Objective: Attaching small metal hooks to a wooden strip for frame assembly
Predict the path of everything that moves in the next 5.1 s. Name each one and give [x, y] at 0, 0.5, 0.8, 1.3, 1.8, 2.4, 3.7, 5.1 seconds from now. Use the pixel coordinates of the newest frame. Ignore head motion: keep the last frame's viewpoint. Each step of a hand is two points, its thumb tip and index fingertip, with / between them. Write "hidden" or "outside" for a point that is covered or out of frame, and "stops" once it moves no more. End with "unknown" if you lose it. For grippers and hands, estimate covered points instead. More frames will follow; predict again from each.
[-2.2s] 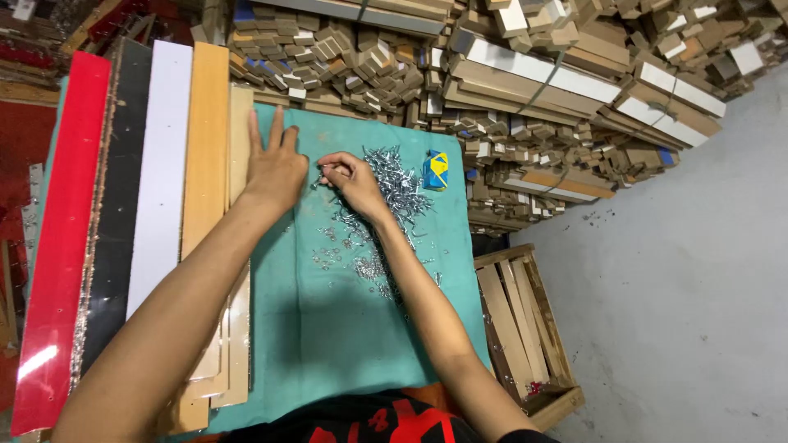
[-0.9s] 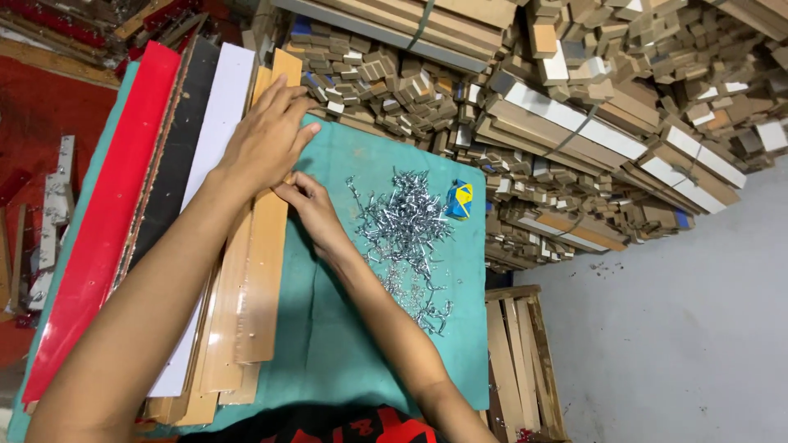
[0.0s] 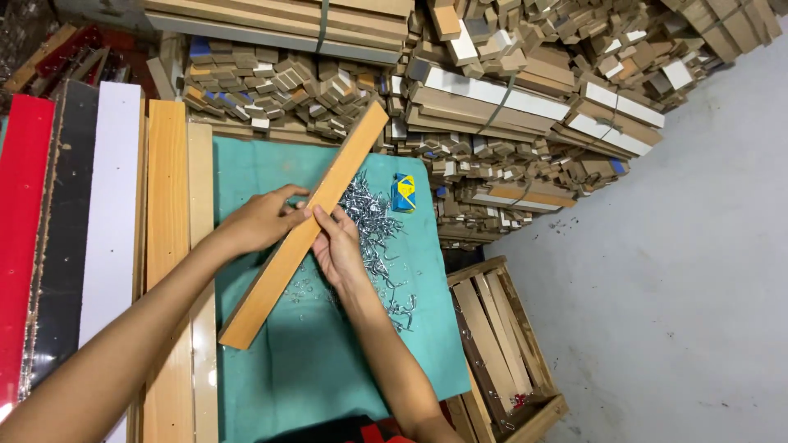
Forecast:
orange wood-grain strip: [305, 228] [320, 214] [321, 211] [364, 205] [358, 207] [388, 178] [215, 239] [164, 259]
left hand: [307, 214]/[314, 194] [303, 252]/[299, 207] [300, 248]/[292, 222] [305, 234]/[304, 217] [310, 239]/[311, 215] [326, 199]/[328, 167] [274, 227]/[271, 195] [268, 229]/[278, 209]
right hand: [317, 205]/[318, 197] [318, 200]/[329, 194] [335, 196]/[336, 188] [369, 192]/[361, 182] [361, 205]/[357, 182] [380, 164]/[384, 169] [313, 207]/[300, 170] [317, 220]/[319, 190]

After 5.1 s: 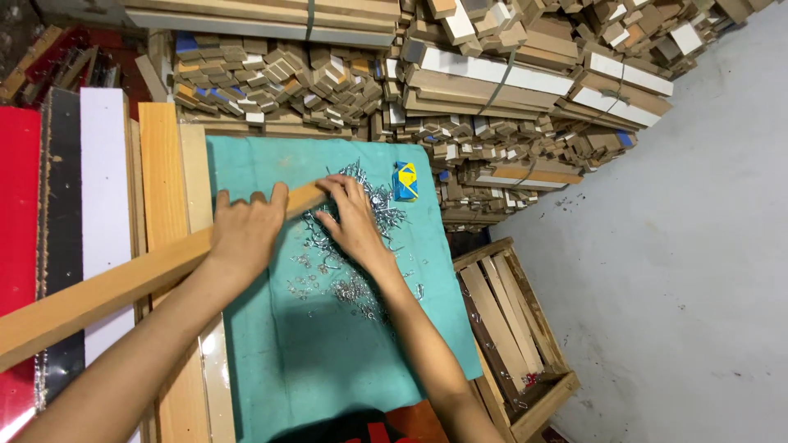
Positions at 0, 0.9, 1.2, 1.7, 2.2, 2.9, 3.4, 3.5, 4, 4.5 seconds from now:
orange wood-grain strip: [166, 263] [173, 278] [160, 275] [129, 240] [113, 142] [348, 165] [362, 196] [363, 199] [330, 166] [203, 220]
left hand: [268, 227]/[277, 207] [288, 223]/[291, 206] [282, 225]/[290, 214] [285, 211]/[291, 204] [308, 185]/[318, 177] [317, 210]/[313, 195] [325, 209]/[328, 194] [324, 212]/[329, 198] [322, 199]/[359, 188] [273, 191]/[279, 184]
right hand: [317, 215]/[317, 184] [325, 206]/[339, 187] [318, 211]/[318, 188] [298, 214]/[305, 202] [301, 207]/[305, 195] [314, 222]/[321, 185] [399, 184]/[404, 173] [413, 186]/[405, 178] [422, 179]/[400, 187] [308, 183]/[290, 191]

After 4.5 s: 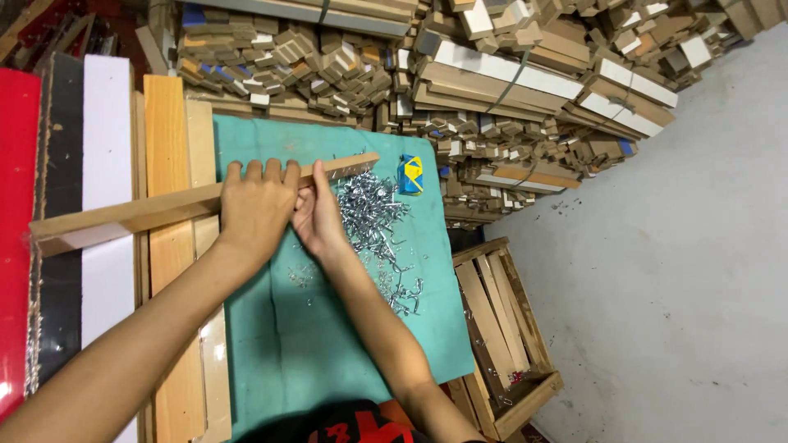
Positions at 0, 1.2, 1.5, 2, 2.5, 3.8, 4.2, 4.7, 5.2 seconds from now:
orange wood-grain strip: [209, 199] [191, 208] [182, 247] [173, 231] [184, 223] [187, 219] [180, 220] [182, 226] [179, 218]
small metal screw hook: hidden [298, 199] [329, 210] [335, 192] [352, 191] [372, 189] [369, 173] [375, 188] [377, 183]
left hand: [285, 174]/[290, 167] [272, 196]/[292, 161] [284, 222]/[281, 182] [260, 221]/[275, 191] [278, 202]/[285, 183] [288, 209]/[287, 180] [286, 206]/[282, 175] [288, 220]/[291, 186] [274, 197]/[291, 181]
right hand: [317, 168]/[297, 176] [302, 231]/[305, 227] [332, 204]/[347, 203] [341, 201]/[338, 193] [353, 204]/[354, 194] [358, 188]/[357, 186] [369, 175]/[367, 170] [382, 191]/[380, 188] [381, 188]/[379, 183]

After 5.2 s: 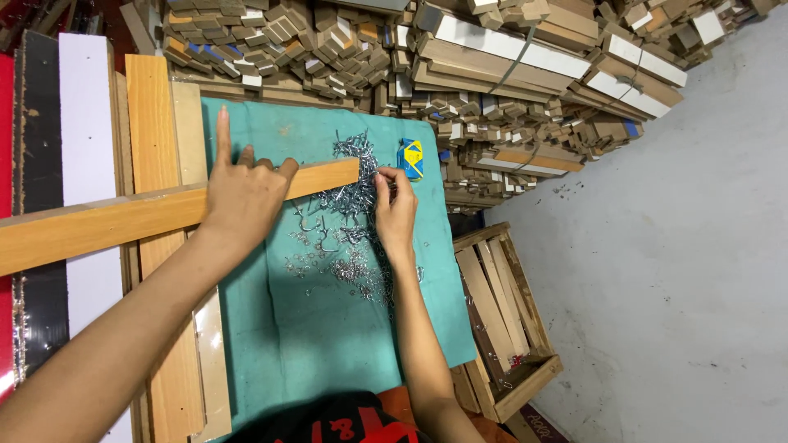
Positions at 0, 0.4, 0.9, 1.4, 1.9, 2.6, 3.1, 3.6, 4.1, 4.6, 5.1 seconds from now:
orange wood-grain strip: [166, 212] [181, 207] [188, 208] [186, 212] [181, 216] [176, 216] [168, 216] [165, 218] [156, 217] [165, 216] [166, 221]
small metal screw hook: [376, 171] [351, 180] [350, 183] [347, 179] hidden hidden [347, 172] [349, 172] [349, 173] [351, 173] hidden
small metal screw hook: hidden hidden hidden hidden hidden hidden [298, 214] [327, 199] [319, 183] [309, 190] [310, 193]
left hand: [267, 188]/[285, 171] [271, 185]/[288, 159] [271, 185]/[278, 171] [276, 181]/[282, 169] [281, 182]/[288, 172] [276, 206]/[269, 172] [280, 207]/[266, 171] [281, 207]/[268, 171] [282, 211]/[269, 170] [283, 210]/[274, 168] [277, 193]/[273, 163]
right hand: [380, 177]/[377, 171] [357, 190]/[357, 188] [355, 192]/[353, 195] [357, 186]/[356, 190] [343, 184]/[349, 201] [348, 178]/[357, 179] [298, 229]/[310, 225] [329, 210]/[330, 208] [321, 212]/[327, 207] [317, 195]/[320, 203] [318, 195]/[322, 215]

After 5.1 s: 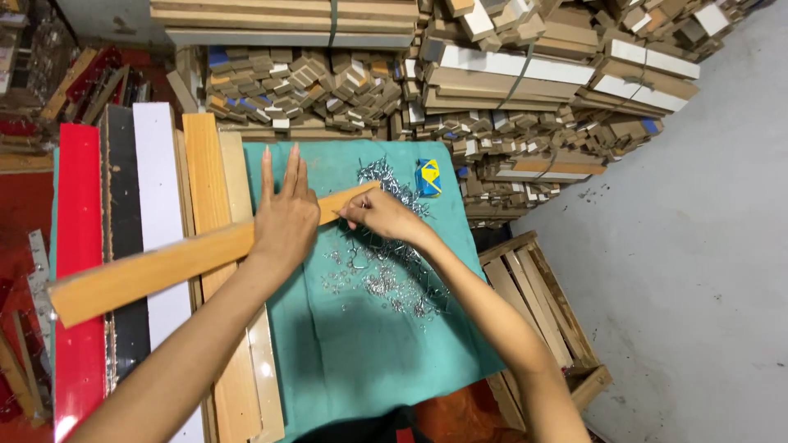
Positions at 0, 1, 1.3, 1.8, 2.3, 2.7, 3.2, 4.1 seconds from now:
orange wood-grain strip: [219, 247] [223, 263] [221, 262] [221, 259] [220, 262] [217, 263] stops
right hand: [345, 214]/[350, 231] [334, 216]/[341, 226] [345, 220]/[351, 226] [350, 217]/[351, 216] [348, 217]/[344, 215] [336, 213]/[338, 229] [338, 215]/[340, 232] [343, 215]/[340, 214]

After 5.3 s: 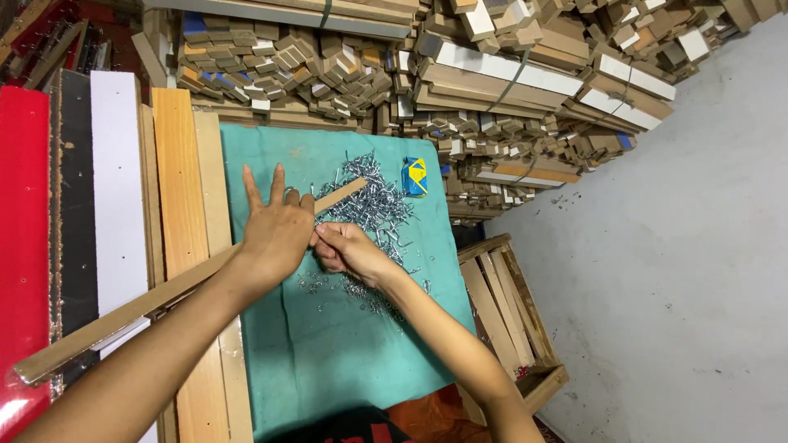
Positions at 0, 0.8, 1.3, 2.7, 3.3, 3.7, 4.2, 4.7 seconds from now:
orange wood-grain strip: [199, 274] [200, 256] [221, 251] [219, 247] stops
left hand: [307, 237]/[301, 207] [315, 210]/[315, 189] [291, 217]/[305, 197] [298, 214]/[309, 191] [299, 218]/[307, 191] stops
right hand: [318, 226]/[316, 240] [330, 218]/[333, 234] [344, 217]/[344, 239] [340, 209]/[340, 226] [337, 207]/[337, 221] [337, 215]/[339, 238] stops

